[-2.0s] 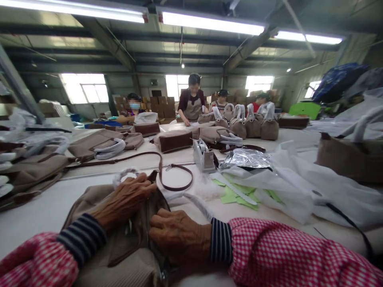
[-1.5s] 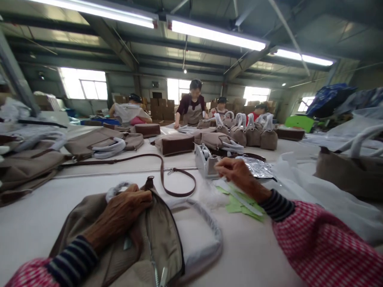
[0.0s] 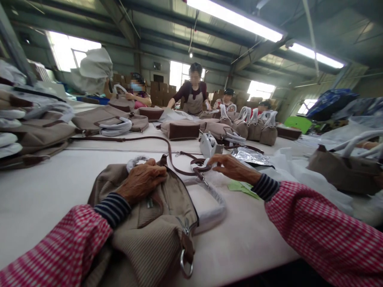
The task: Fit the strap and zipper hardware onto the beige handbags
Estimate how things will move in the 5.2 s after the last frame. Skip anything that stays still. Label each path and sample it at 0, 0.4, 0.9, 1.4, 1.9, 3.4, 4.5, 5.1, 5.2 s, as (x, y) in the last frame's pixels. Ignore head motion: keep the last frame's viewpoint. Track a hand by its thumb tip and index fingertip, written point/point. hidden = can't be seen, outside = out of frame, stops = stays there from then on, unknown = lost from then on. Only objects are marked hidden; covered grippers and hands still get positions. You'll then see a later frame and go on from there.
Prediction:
right hand: (214, 169)/(208, 167) (217, 183)/(220, 188) (219, 181)/(220, 188) (253, 222)/(254, 228) (225, 189)/(229, 193) (232, 182)/(234, 189) (215, 180)/(208, 177) (200, 177)/(197, 180) (194, 178)/(192, 182)

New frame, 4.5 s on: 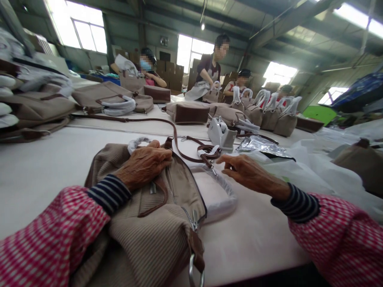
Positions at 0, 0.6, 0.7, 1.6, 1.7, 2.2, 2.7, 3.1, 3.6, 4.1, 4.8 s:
beige ribbed handbag: (153, 211) (153, 212) (154, 213) (163, 218) (163, 219) (165, 217) (165, 216) (161, 219) (156, 218) (150, 221) (154, 215)
coiled brown strap with metal clasps: (208, 152) (209, 154) (203, 155) (189, 162) (188, 162) (188, 161) (186, 161) (184, 162) (182, 163) (172, 155) (175, 163)
left hand: (169, 162)/(164, 166) (166, 158)/(164, 163) (166, 158)/(164, 163) (164, 157)/(164, 161) (164, 157)/(163, 161) (164, 157)/(164, 161) (164, 158)/(164, 161) (164, 164)/(164, 165) (165, 159)/(165, 155) (167, 157)/(161, 153) (172, 163)/(173, 162)
right hand: (226, 170)/(217, 165) (209, 165)/(205, 168) (202, 166)/(200, 169) (189, 164)/(188, 169) (189, 165)/(189, 169) (189, 165)/(187, 169) (186, 165)/(186, 169) (184, 167)/(184, 169) (185, 164)/(177, 165) (164, 163)/(165, 167) (169, 159)/(172, 164)

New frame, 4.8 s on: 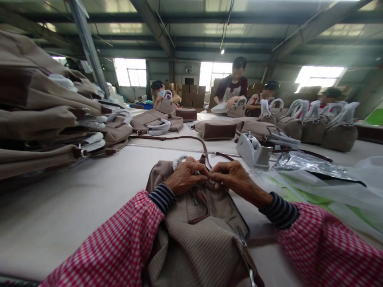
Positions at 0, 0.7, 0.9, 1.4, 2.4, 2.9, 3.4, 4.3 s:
coiled brown strap with metal clasps: (211, 179) hidden hidden hidden (223, 178) (218, 178) (215, 178) (221, 173)
right hand: (209, 175)/(210, 179) (216, 175)/(214, 174) (217, 180)/(214, 178) (214, 174)/(212, 173) (215, 169)/(216, 175) (217, 169)/(217, 176) (214, 174)/(214, 180) (225, 171)/(222, 174)

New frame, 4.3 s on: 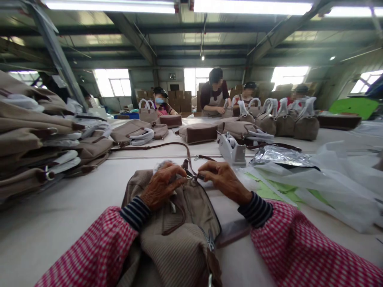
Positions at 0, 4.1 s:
beige ribbed handbag: (175, 227) (180, 216)
left hand: (186, 179)/(186, 181) (189, 175)/(198, 163)
right hand: (199, 175)/(198, 178) (183, 181)/(181, 187)

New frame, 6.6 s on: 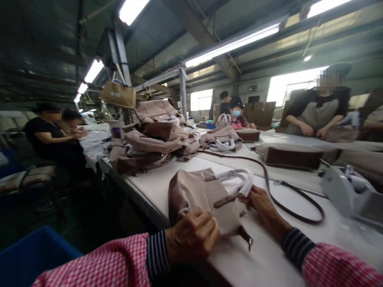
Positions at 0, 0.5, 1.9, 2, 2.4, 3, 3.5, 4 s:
beige ribbed handbag: (205, 201) (238, 222) (252, 174) (245, 198) (240, 221) (242, 217) (217, 201) (220, 206)
left hand: (212, 222)/(214, 221) outside/(248, 275) (232, 119)/(218, 129) (236, 131)/(224, 135) (249, 215)/(247, 210) (284, 215)/(273, 204) (240, 195)/(260, 187) (258, 195)/(285, 204)
right hand: (241, 189)/(241, 195) (320, 241)/(315, 238) (340, 173)/(350, 186) (318, 170)/(330, 183) (297, 210)/(299, 217) (273, 174)/(266, 180) (259, 204)/(257, 198) (277, 215)/(276, 219)

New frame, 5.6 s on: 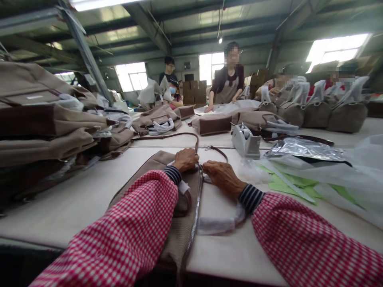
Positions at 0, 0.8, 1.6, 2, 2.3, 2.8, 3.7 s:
beige ribbed handbag: (162, 203) (165, 201) (164, 200) (162, 200) (167, 197) (173, 202) (173, 203)
left hand: (199, 160)/(195, 156) (197, 189)/(204, 195) (197, 196)/(196, 201) (190, 189)/(190, 194) (191, 177)/(193, 182) (196, 190)/(187, 192) (187, 183)/(195, 170)
right hand: (207, 170)/(206, 175) (204, 205)/(211, 213) (198, 230)/(203, 235) (202, 204)/(194, 206) (201, 206)/(201, 207) (216, 205)/(220, 212) (197, 177)/(197, 176)

